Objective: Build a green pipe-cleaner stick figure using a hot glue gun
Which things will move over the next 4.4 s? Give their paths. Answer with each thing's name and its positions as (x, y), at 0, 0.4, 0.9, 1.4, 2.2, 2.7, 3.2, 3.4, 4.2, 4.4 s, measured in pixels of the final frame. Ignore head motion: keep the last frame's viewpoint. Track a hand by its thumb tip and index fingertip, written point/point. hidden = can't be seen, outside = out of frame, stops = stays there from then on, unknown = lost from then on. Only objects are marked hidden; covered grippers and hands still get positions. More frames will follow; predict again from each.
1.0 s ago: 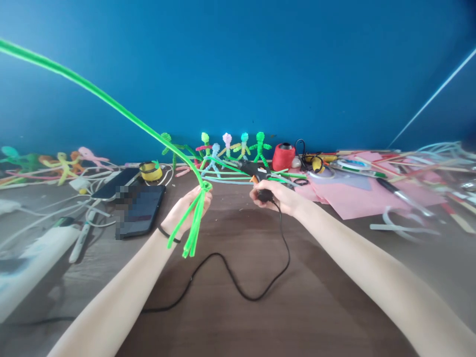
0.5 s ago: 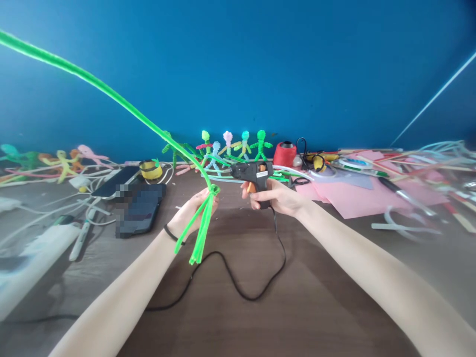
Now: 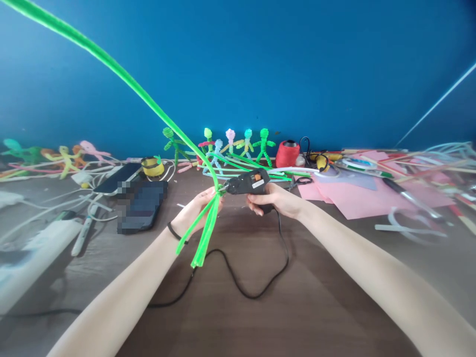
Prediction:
green pipe-cleaner figure with long strand: (218, 194) (218, 195) (218, 195) (218, 195) (220, 195) (224, 196) (234, 200) stops
black hot glue gun: (251, 183) (250, 183) (250, 183) (250, 183) (250, 192) (252, 196) (265, 218) stops
left hand: (217, 194)/(219, 192) (218, 193)/(218, 192) (219, 194)/(217, 193) (218, 194)/(217, 193) (219, 193)/(219, 192) (220, 194)/(223, 196) (235, 200)/(230, 203) stops
right hand: (247, 200)/(253, 206) (248, 199)/(256, 206) (248, 199)/(256, 205) (247, 198)/(256, 206) (248, 197)/(259, 208) (250, 199)/(266, 207) (240, 195)/(241, 188) (242, 190)/(249, 194) (238, 197)/(251, 197) (239, 197)/(250, 196)

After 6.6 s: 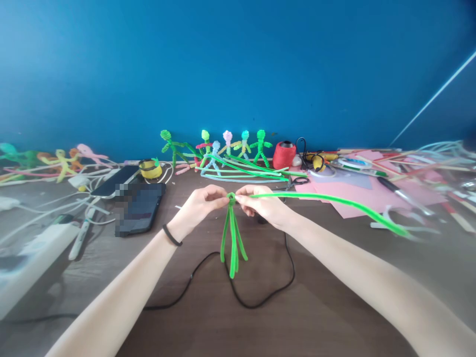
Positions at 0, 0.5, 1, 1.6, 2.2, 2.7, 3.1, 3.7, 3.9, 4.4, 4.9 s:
green pipe-cleaner figure with long strand: (231, 200) (232, 201) (230, 201) (233, 201) (217, 194) (206, 190) (213, 195) stops
black hot glue gun: (260, 218) (260, 218) (260, 218) (260, 218) (249, 198) (249, 182) (250, 180) (246, 186) stops
left hand: (231, 200)/(228, 199) (231, 200)/(229, 204) (231, 202)/(228, 204) (232, 202)/(231, 204) (215, 193)/(220, 194) (207, 188)/(208, 188) (213, 195)/(214, 195) (215, 199)/(219, 197) stops
right hand: (235, 199)/(236, 200) (235, 199)/(236, 200) (241, 187)/(244, 187) (243, 183)/(238, 181) (246, 209)/(263, 205) (257, 191)/(253, 191) (256, 201)/(243, 191) (247, 203)/(252, 203) (247, 203)/(253, 204) (246, 203)/(250, 200) (245, 203)/(248, 199)

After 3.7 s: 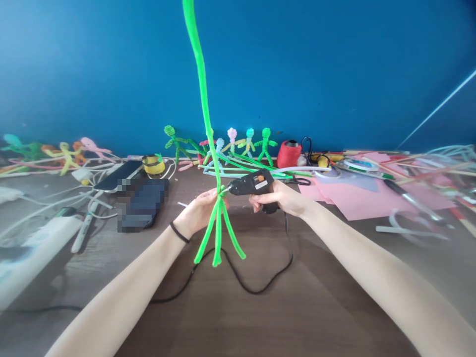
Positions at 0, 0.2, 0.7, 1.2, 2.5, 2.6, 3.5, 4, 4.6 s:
green pipe-cleaner figure with long strand: (220, 194) (220, 195) (220, 195) (219, 195) (221, 194) (220, 194) (228, 199) (234, 199) (236, 199)
black hot glue gun: (253, 183) (253, 184) (252, 184) (252, 184) (254, 182) (255, 180) (252, 192) stops
left hand: (220, 196)/(223, 195) (220, 197)/(224, 195) (220, 197)/(223, 195) (220, 197)/(223, 195) (221, 195)/(223, 194) (220, 195)/(223, 194) (227, 200)/(232, 197) (233, 200)/(234, 201) (235, 200)/(231, 204)
right hand: (253, 201)/(258, 202) (253, 201)/(259, 203) (252, 201)/(256, 198) (251, 202)/(254, 197) (252, 196)/(254, 198) (251, 193)/(251, 194) (254, 189)/(261, 199) (255, 186)/(256, 185) (242, 193)/(251, 195)

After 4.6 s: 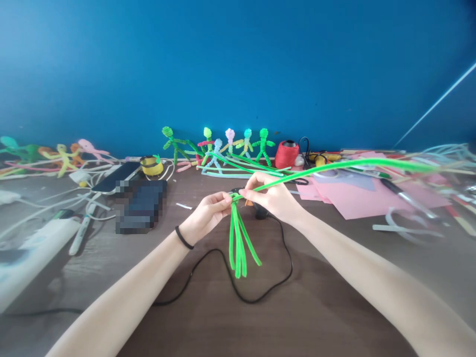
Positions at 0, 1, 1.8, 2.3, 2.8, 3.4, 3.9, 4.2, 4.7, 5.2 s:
left hand: (233, 200)/(229, 204) (231, 199)/(234, 198) (229, 203)/(240, 199) (230, 202)/(236, 200) (233, 199)/(232, 197) (232, 195)/(233, 193) (236, 194)/(233, 201) stops
right hand: (240, 193)/(249, 194) (240, 195)/(245, 196) (237, 199)/(235, 202) (237, 198)/(236, 202) (239, 197)/(237, 201) stops

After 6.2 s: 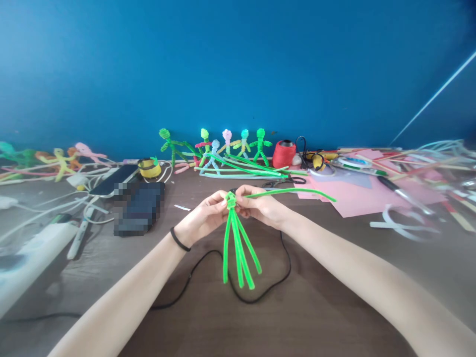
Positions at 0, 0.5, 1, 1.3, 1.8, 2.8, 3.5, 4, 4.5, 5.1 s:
green pipe-cleaner figure with long strand: (231, 201) (229, 200) (225, 196) (222, 194) (213, 186) stops
black hot glue gun: (234, 191) (234, 191) (234, 191) (246, 195) (248, 182) stops
left hand: (228, 203)/(228, 202) (228, 202)/(227, 201) (225, 199)/(226, 196) (221, 196)/(225, 193) (210, 189)/(215, 184) (212, 189)/(211, 187) stops
right hand: (235, 199)/(240, 200) (240, 194)/(245, 193) (243, 196)/(239, 186) (244, 196)/(256, 192) (250, 190)/(261, 180) (246, 197)/(247, 198) (246, 195)/(253, 198) stops

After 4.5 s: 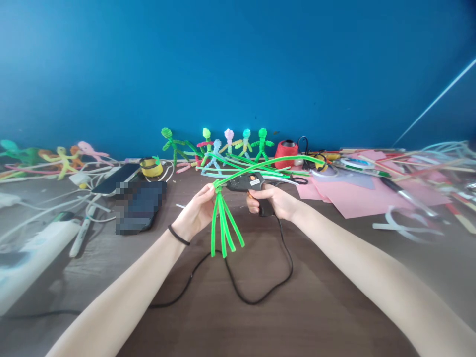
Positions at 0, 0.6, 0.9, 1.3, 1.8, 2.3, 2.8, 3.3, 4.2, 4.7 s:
green pipe-cleaner figure with long strand: (218, 186) (218, 186) (218, 186) (220, 187) (223, 189) (226, 192) (230, 194) (229, 195) (231, 203) (229, 203)
black hot glue gun: (247, 182) (248, 183) (249, 184) (247, 193) (249, 194) (249, 198) (249, 198) (249, 198) hidden hidden
left hand: (218, 190)/(218, 187) (218, 190)/(217, 189) (217, 190)/(216, 188) (220, 190)/(217, 189) (221, 191)/(218, 188) (225, 194)/(220, 194) (229, 196)/(225, 198) (229, 197)/(227, 197) (228, 207)/(232, 205) (228, 206)/(236, 201)
right hand: (249, 195)/(255, 195) (249, 194)/(253, 196) (250, 189)/(246, 193) (247, 193)/(249, 205) (254, 189)/(262, 202) (245, 194)/(245, 186) (239, 194)/(244, 195) (239, 197)/(246, 197) (240, 206)/(239, 202) (237, 206)/(235, 200)

